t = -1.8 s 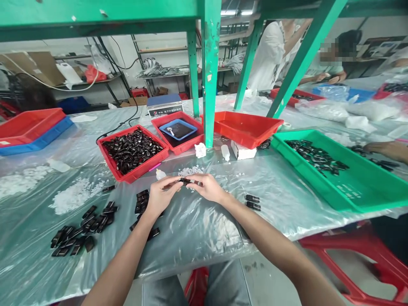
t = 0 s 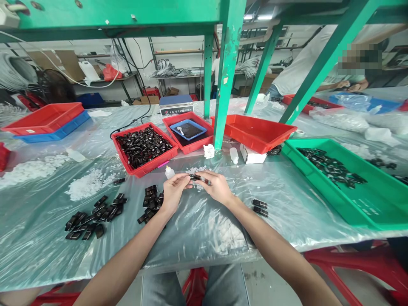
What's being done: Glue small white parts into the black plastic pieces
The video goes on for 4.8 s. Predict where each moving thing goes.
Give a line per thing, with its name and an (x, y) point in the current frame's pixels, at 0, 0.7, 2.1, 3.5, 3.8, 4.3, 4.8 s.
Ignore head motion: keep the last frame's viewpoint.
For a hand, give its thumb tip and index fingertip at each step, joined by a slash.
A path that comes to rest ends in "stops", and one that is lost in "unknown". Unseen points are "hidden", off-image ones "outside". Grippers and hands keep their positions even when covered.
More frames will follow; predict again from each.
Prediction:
black plastic piece: (195, 177) (202, 170) (202, 168) (198, 171) (198, 173) (195, 177) (195, 179)
left hand: (191, 176)/(189, 175) (191, 179)/(189, 178) (176, 170)/(176, 163) (173, 167)/(175, 170) (173, 167)/(176, 169) (172, 168)/(175, 172) (171, 167)/(174, 173)
right hand: (196, 180)/(193, 175) (201, 174)/(199, 168) (203, 171)/(202, 167) (199, 176)/(199, 170) (199, 177)/(197, 172) (196, 181)/(193, 175) (195, 183)/(193, 177)

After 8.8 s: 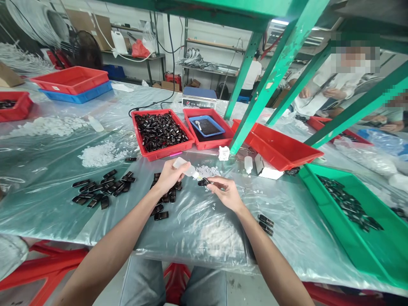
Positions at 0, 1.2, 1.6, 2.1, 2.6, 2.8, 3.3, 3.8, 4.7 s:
black plastic piece: (203, 182) (204, 181) (204, 181) (206, 181) (207, 178) (211, 174) (220, 168) (221, 166) (212, 174)
left hand: (191, 163)/(188, 169) (193, 167)/(190, 170) (194, 168)/(190, 170) (195, 171)/(192, 171) (192, 164)/(191, 168) (189, 161)/(189, 164) (194, 171)/(189, 163) (191, 167)/(184, 157) (206, 176)/(205, 178)
right hand: (207, 184)/(204, 181) (207, 183)/(204, 180) (207, 183)/(205, 180) (208, 183)/(205, 179) (210, 182)/(208, 176) (213, 178)/(211, 173) (221, 171)/(221, 168) (221, 171)/(222, 168) (213, 180)/(213, 174)

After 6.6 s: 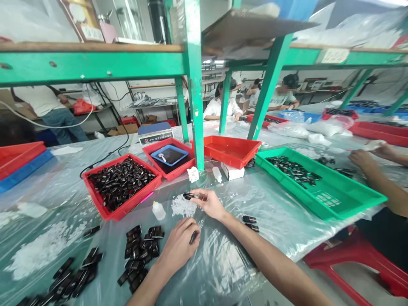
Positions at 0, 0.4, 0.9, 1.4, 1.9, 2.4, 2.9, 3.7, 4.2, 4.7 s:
black plastic piece: (189, 196) (184, 204) (182, 207) (185, 205) (186, 205) (204, 209) (250, 224) (248, 214) stops
left hand: (195, 232)/(200, 237) (173, 208)/(174, 208) (176, 209)/(177, 209) (181, 211)/(183, 207) (189, 215)/(180, 195) (176, 215)/(166, 194) (176, 213)/(175, 201) (168, 211)/(171, 205) (166, 211)/(168, 206) (138, 206)/(146, 208)
right hand: (189, 199)/(189, 195) (184, 209)/(185, 204) (183, 211)/(183, 205) (186, 208)/(184, 203) (183, 209)/(184, 203) (205, 219)/(207, 209) (252, 228)/(249, 224) unknown

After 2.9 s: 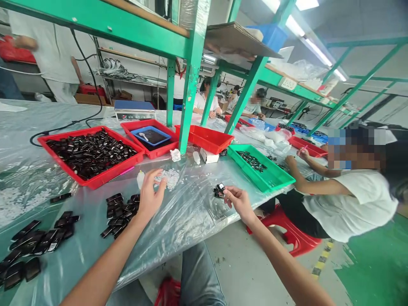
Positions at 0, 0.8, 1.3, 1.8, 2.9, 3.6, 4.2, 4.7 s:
left hand: (164, 178)/(163, 169) (157, 176)/(159, 173) (154, 176)/(156, 173) (129, 168)/(135, 172) (122, 166)/(126, 166) (158, 177)/(154, 167) (158, 174)/(160, 170) (157, 173)/(160, 171)

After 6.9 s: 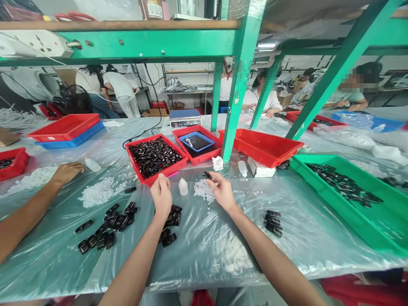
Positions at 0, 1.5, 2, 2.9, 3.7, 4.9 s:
small translucent glue bottle: (183, 187) (178, 175) (178, 176) (176, 180) (175, 180) (173, 182)
black plastic piece: (208, 175) (202, 179) (201, 194) (203, 176) (198, 180) (194, 186)
black plastic piece: hidden (199, 182) (194, 196) (193, 201) stops
left hand: (165, 174)/(170, 187) (176, 174)/(177, 169) (178, 173)/(179, 171) (173, 171)/(175, 181) (175, 172)/(173, 181) (174, 172)/(178, 180)
right hand: (207, 179)/(207, 173) (201, 184)/(201, 177) (197, 200)/(203, 198) (205, 179)/(203, 177) (201, 183)/(199, 181) (198, 187)/(195, 186)

